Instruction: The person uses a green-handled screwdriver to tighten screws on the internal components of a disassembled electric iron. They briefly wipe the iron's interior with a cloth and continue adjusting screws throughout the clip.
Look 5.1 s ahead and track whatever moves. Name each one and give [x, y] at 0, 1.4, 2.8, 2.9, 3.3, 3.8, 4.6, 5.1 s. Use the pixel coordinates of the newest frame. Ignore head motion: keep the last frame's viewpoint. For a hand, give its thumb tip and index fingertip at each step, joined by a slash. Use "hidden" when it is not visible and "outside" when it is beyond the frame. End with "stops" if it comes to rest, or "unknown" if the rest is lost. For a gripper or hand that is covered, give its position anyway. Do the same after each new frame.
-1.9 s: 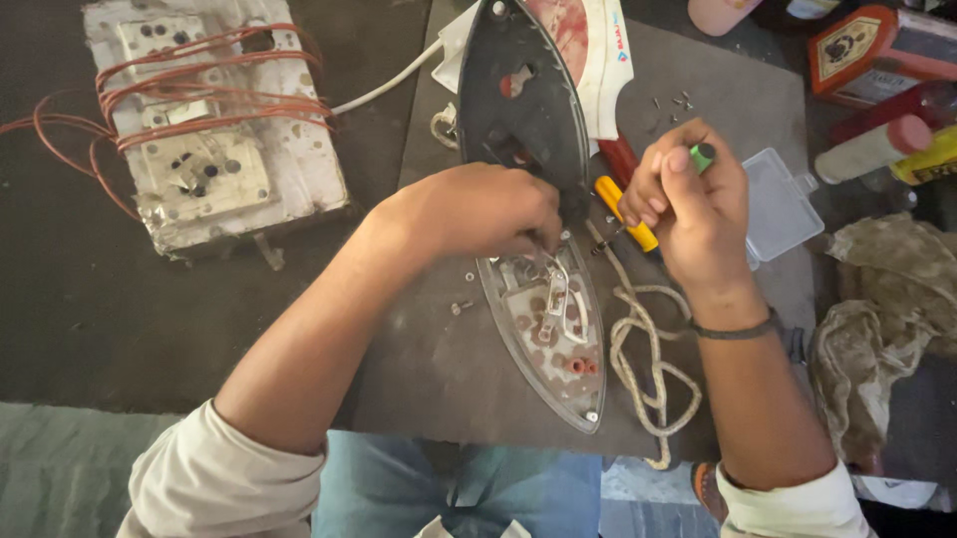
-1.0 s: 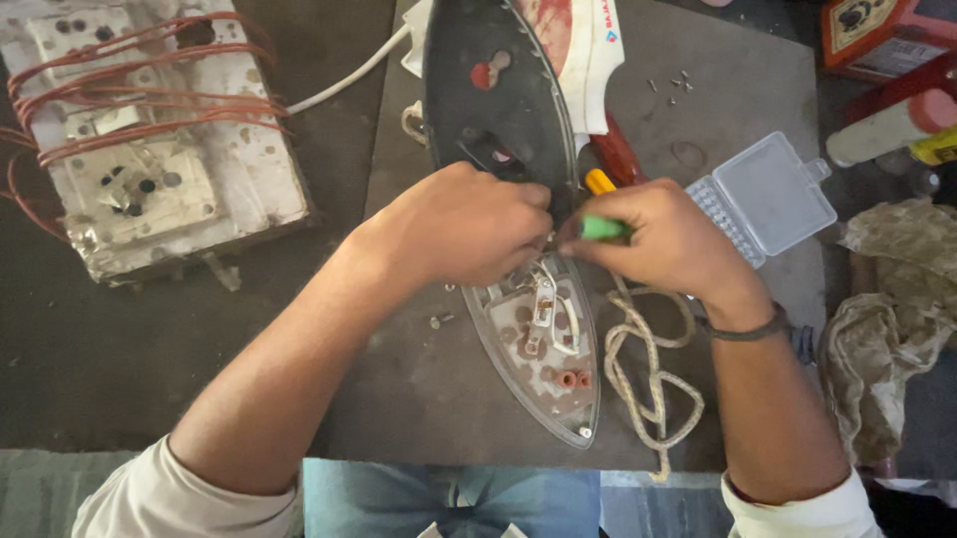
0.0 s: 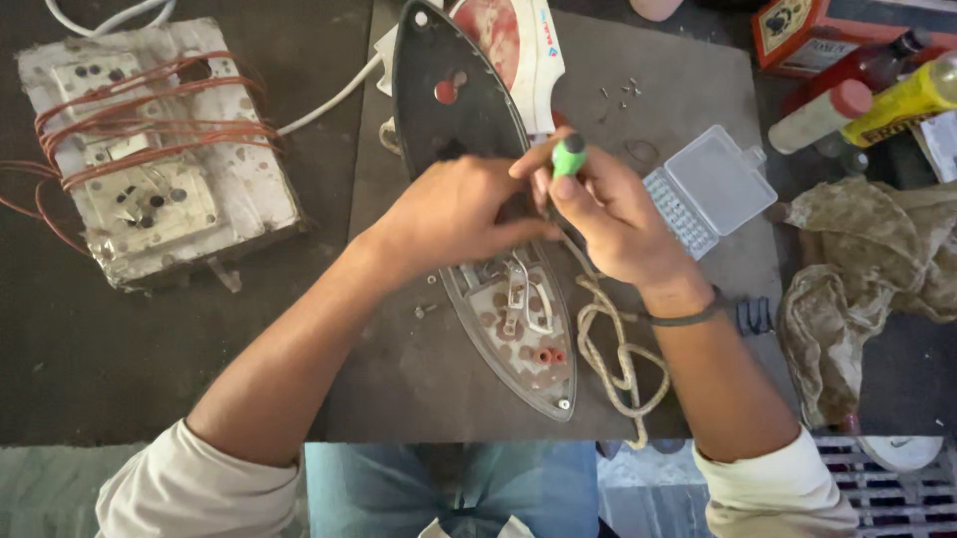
green-handled screwdriver: [562, 169] [561, 213] [866, 178] [866, 164] [793, 135] [537, 128] [523, 197] [524, 207]
dirty beige cloth: [858, 276] [858, 276] [839, 268] [841, 263] [771, 276] [735, 271] [674, 242] [682, 237]
left hand: [550, 233]/[527, 204] [581, 243]/[557, 223] [866, 242]/[820, 228] [881, 229]/[828, 216] [789, 215]/[771, 180] [564, 168]/[544, 153] [500, 218]/[501, 202] [495, 229]/[502, 209]
right hand: [555, 186]/[523, 177] [635, 220]/[638, 204] [908, 262]/outside [891, 250]/[956, 211] [805, 225]/[865, 183] [627, 223]/[633, 183] [559, 251]/[522, 254] [559, 252]/[542, 236]

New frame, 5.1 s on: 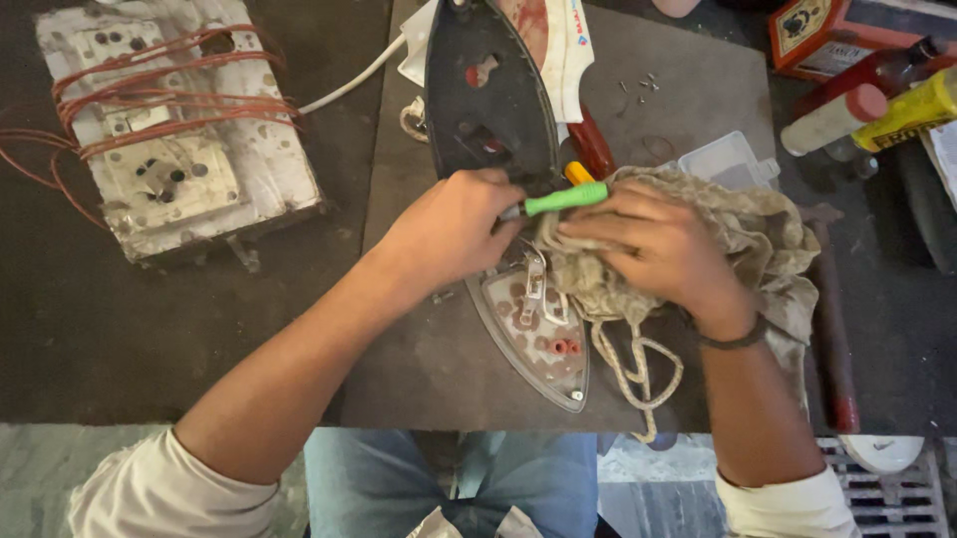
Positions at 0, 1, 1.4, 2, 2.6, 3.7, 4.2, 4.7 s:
green-handled screwdriver: [544, 203] [531, 217] [531, 216] [523, 211] [519, 197] [520, 205] stops
dirty beige cloth: [703, 242] [716, 257] [711, 260] [735, 298] [712, 286] [747, 285] [739, 270] [738, 274]
right hand: [578, 251]/[561, 234] [589, 290]/[567, 282] [601, 305]/[575, 302] [563, 285]/[531, 269] [562, 260]/[529, 241] [582, 280]/[543, 267] [602, 303]/[576, 282] [589, 283]/[573, 263]

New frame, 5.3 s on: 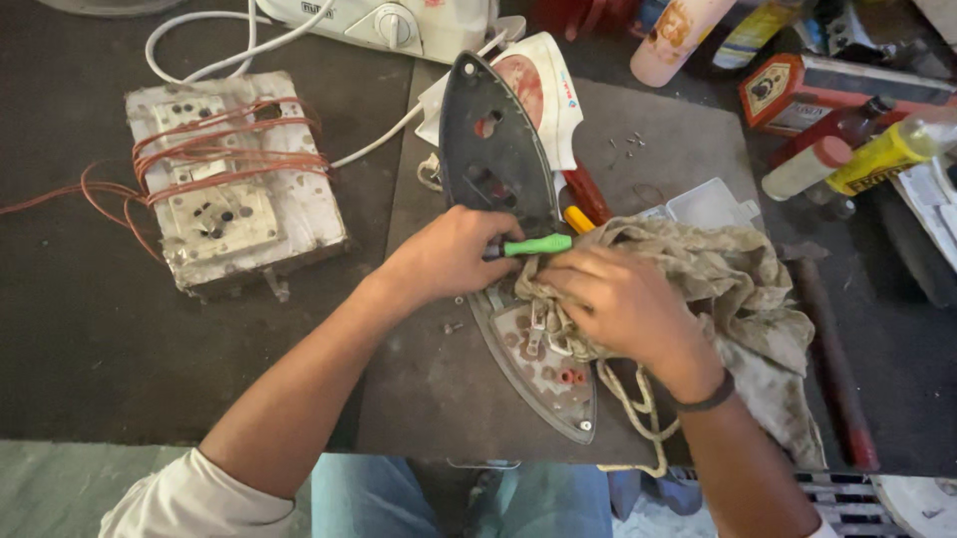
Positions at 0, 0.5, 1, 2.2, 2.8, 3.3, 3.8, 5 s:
right hand: [566, 296]/[551, 277] [571, 317]/[558, 291] [538, 298]/[509, 284] [550, 299]/[525, 281] [550, 300]/[523, 288] [569, 331]/[556, 310] [578, 335]/[560, 317] [522, 291]/[507, 277]

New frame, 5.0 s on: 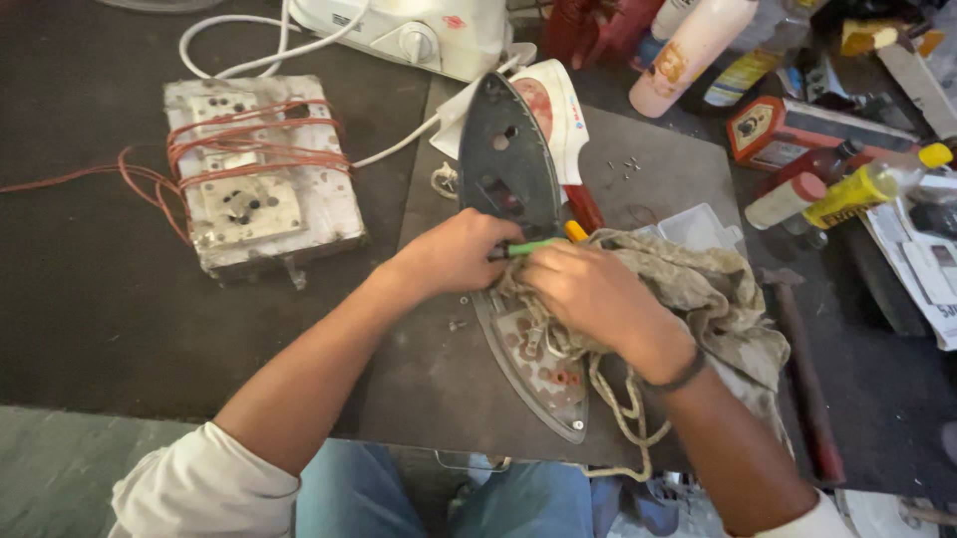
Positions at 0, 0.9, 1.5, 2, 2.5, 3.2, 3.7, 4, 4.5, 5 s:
dirty beige cloth: [688, 305] [672, 293] [669, 294] [673, 299] [670, 298] [679, 297] [676, 292] [681, 296] [676, 307] [665, 304]
right hand: [534, 293]/[521, 279] [564, 309]/[536, 304] [569, 319]/[534, 312] [580, 334]/[553, 315] [616, 354]/[582, 345] [600, 344]/[573, 333] [614, 333]/[586, 331] [595, 347]/[569, 335] [553, 341]/[522, 318] [543, 356]/[515, 344]

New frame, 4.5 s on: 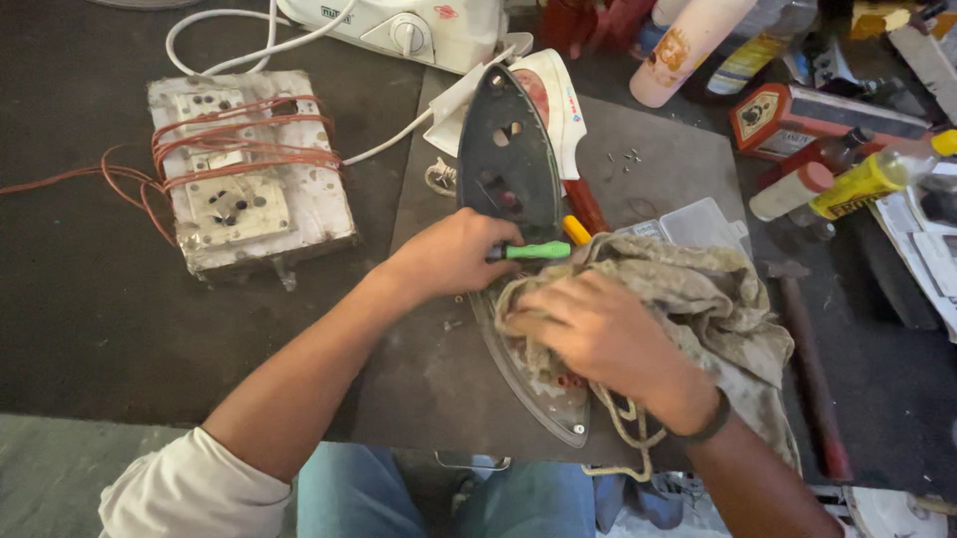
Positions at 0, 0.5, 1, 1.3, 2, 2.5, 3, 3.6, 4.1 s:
dirty beige cloth: [676, 306] [665, 303] [665, 308] [672, 309] [668, 318] [649, 295] [638, 295] [670, 317] [670, 316]
right hand: [550, 342]/[518, 319] [540, 358]/[512, 345] [586, 372]/[547, 355] [682, 336]/[677, 314] [591, 401]/[559, 385] [625, 235]/[621, 220] [621, 265]/[620, 230] [617, 379]/[586, 369] [619, 354]/[592, 350]

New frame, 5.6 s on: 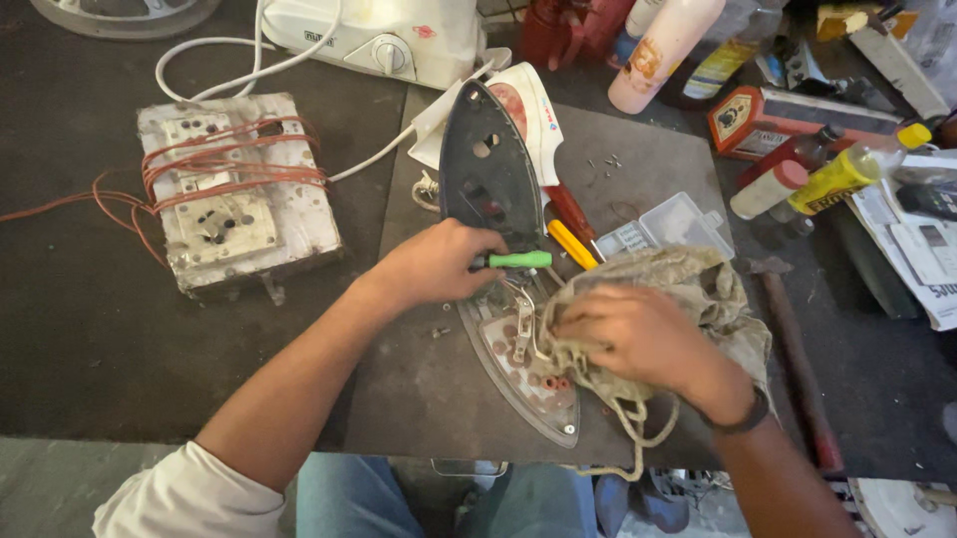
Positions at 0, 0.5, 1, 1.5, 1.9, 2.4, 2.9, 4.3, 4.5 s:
dirty beige cloth: [665, 317] [669, 313] [662, 313] [674, 310] [675, 305] [664, 308] [673, 311] [756, 267] [720, 302]
left hand: [496, 277]/[502, 258] [496, 276]/[503, 256] [496, 277]/[501, 256] [500, 279]/[503, 257] [496, 275]/[503, 255] [498, 279]/[503, 258] [498, 277]/[503, 257] [504, 287]/[509, 265] [517, 289]/[520, 269]
right hand: [580, 346]/[557, 328] [563, 337]/[546, 315] [565, 378]/[552, 335] [563, 328]/[546, 315] [575, 345]/[553, 320] [584, 359]/[563, 338] [578, 346]/[565, 322] [874, 198]/[880, 187] [774, 233]/[801, 209]

